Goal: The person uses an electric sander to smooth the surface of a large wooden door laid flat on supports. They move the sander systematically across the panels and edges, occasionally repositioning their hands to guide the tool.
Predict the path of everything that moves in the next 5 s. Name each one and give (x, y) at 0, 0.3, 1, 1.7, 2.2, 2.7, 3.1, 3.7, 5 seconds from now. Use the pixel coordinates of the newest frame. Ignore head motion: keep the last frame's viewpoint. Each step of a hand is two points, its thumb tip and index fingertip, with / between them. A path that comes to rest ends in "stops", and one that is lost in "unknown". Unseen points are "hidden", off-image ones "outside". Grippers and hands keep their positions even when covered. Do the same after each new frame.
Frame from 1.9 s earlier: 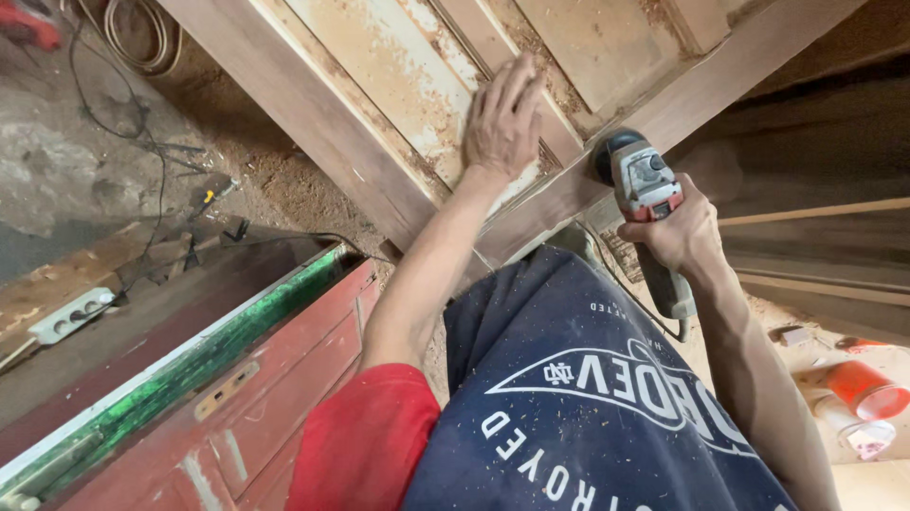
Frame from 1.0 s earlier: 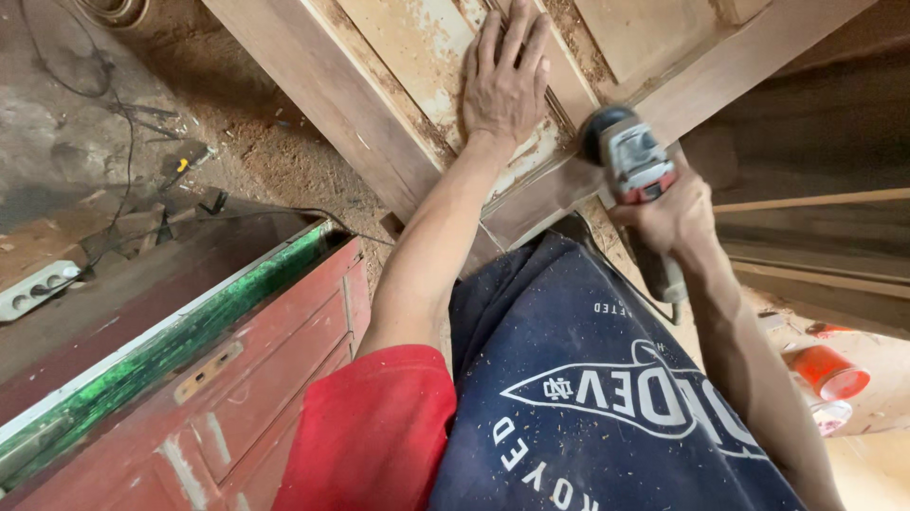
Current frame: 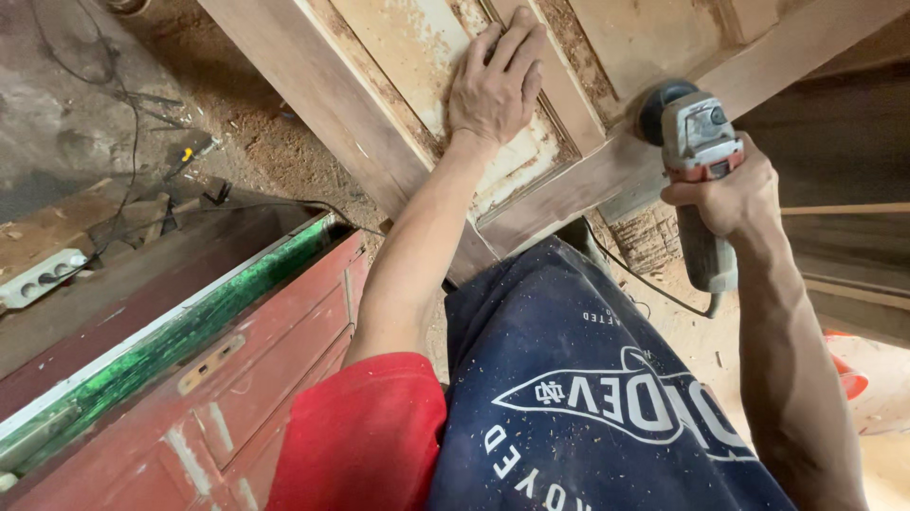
gray and red electric sander: (704, 182) (697, 202) (713, 218) (581, 269) (612, 250) (597, 263) (615, 255) (553, 281) (659, 228)
left hand: (537, 65)/(542, 28) (540, 69)/(542, 33) (542, 99)/(531, 32) (553, 97)/(542, 30) (534, 123)/(537, 60) (530, 104)/(534, 51) (530, 99)/(535, 44) (538, 99)/(543, 47) (519, 127)/(533, 94)
right hand: (666, 193)/(703, 155) (661, 211)/(685, 177) (682, 223)/(722, 194) (562, 284)/(602, 241) (587, 275)/(623, 238) (574, 283)/(610, 242) (580, 262)/(614, 229) (525, 304)/(573, 247) (629, 230)/(674, 207)

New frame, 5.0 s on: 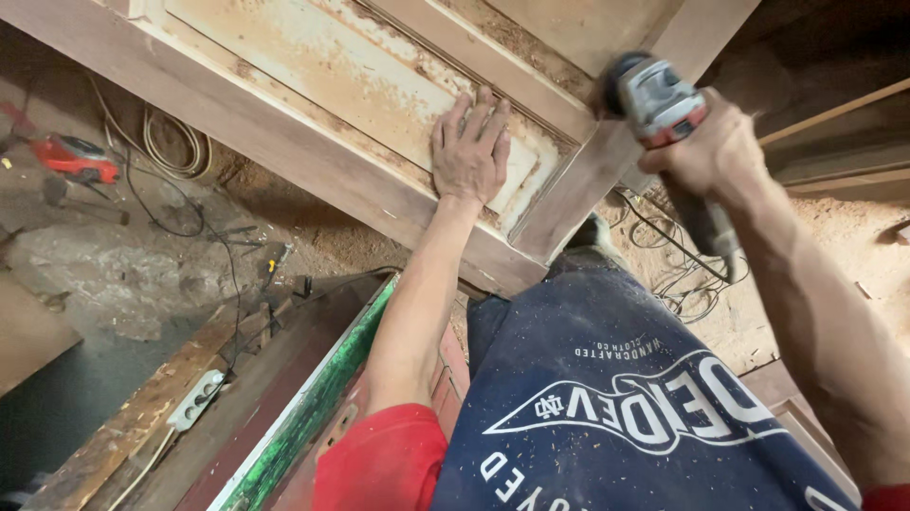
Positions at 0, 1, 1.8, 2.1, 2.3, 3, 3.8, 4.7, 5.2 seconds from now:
gray and red electric sander: (680, 146) (609, 288) (638, 283) (593, 286) (622, 247) (801, 13) outside (725, 79) outside
left hand: (506, 130)/(505, 97) (500, 132)/(498, 98) (501, 126)/(499, 97) (501, 129)/(498, 100) (509, 131)/(490, 100) (513, 143)/(485, 108) (546, 116)/(477, 85) stops
right hand: (648, 163)/(687, 120) (598, 315)/(615, 255) (615, 305)/(636, 249) (587, 313)/(601, 259) (604, 270)/(627, 212) (757, 16)/outside outside (717, 107)/(721, 53) outside

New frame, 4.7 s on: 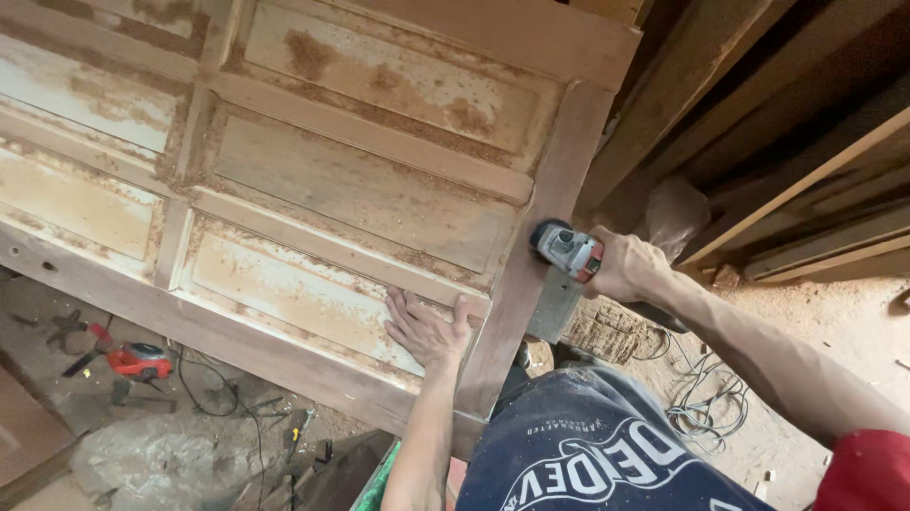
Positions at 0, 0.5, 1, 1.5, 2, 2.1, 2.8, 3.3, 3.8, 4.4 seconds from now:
gray and red electric sander: (597, 265) (664, 142) (604, 308) (569, 406) (459, 420) (452, 419) (412, 428) (175, 386) outside outside
left hand: (464, 295)/(403, 286) (466, 297)/(406, 288) (462, 287)/(412, 276) (473, 383)/(461, 345) outside/(478, 443) outside/(458, 438) outside/(419, 460) (188, 465)/(206, 421) (16, 378)/(39, 335) (9, 359)/(36, 320)
right hand: (592, 292)/(593, 241) (631, 150)/(641, 125) (588, 324)/(595, 291) (600, 388)/(573, 355) (472, 399)/(461, 371) (465, 403)/(455, 375) (420, 433)/(418, 390) (189, 387)/(205, 345) (96, 278)/(112, 225) (178, 227)/(236, 208)

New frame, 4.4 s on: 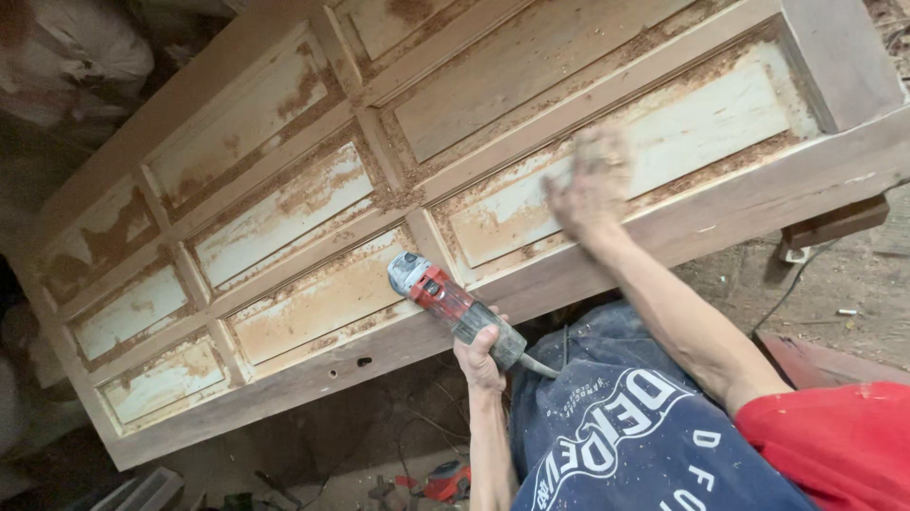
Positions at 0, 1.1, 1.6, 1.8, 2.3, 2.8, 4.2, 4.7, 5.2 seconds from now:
gray and red electric sander: (451, 308) (630, 216) (637, 224) (628, 223) (580, 220) (552, 233) (592, 226) (557, 242) (542, 241)
left hand: (491, 328)/(480, 305) (625, 307)/(603, 258) (638, 319)/(611, 263) (639, 314)/(610, 259) (619, 287)/(579, 255) (439, 231)/(398, 215) (438, 208)/(412, 191) (457, 198)/(431, 179) (454, 199)/(430, 181)
right hand: (545, 177)/(589, 128) (652, 205)/(622, 195) (677, 224)/(641, 203) (667, 219)/(634, 200) (556, 214)/(572, 204) (528, 241)/(559, 205) (563, 229)/(603, 200) (531, 246)/(562, 217) (516, 248)/(547, 219)

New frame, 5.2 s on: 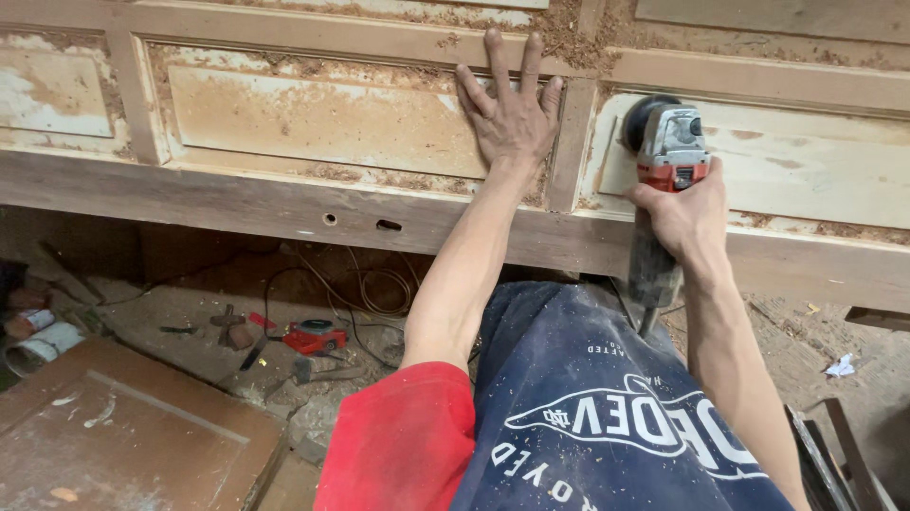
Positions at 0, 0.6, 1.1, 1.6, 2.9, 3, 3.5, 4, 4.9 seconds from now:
gray and red electric sander: (664, 196) (765, 199) (701, 220) (659, 229) (641, 206) (633, 218) (794, 220) (792, 205) (760, 179)
left hand: (558, 81)/(533, 36) (544, 75)/(514, 32) (549, 73)/(517, 31) (539, 76)/(514, 32) (535, 72)/(511, 24) (537, 75)/(512, 29) (575, 117)/(517, 63) (565, 108)/(513, 62) (562, 112)/(518, 68)
right hand: (630, 192)/(680, 168) (730, 192)/(786, 170) (674, 221)/(731, 191) (624, 233)/(675, 203) (609, 207)/(658, 174) (610, 219)/(662, 183) (762, 208)/(791, 190) (764, 207)/(813, 180) (739, 196)/(788, 150)

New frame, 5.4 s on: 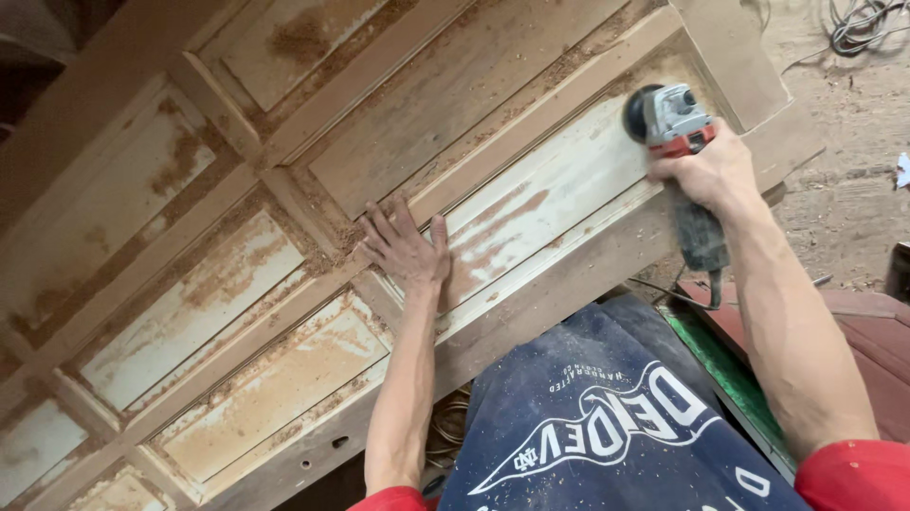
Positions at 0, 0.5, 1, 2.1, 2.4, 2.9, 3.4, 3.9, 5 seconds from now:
gray and red electric sander: (685, 166) (551, 225) (697, 160) (608, 201) (585, 211) (669, 180) (583, 226) (651, 181) (660, 172)
right hand: (655, 173)/(696, 135) (546, 251)/(568, 196) (665, 173)/(701, 133) (580, 211)/(615, 173) (556, 221)/(591, 183) (636, 186)/(670, 158) (569, 248)/(598, 208) (625, 199)/(661, 164) (626, 163)/(674, 150)

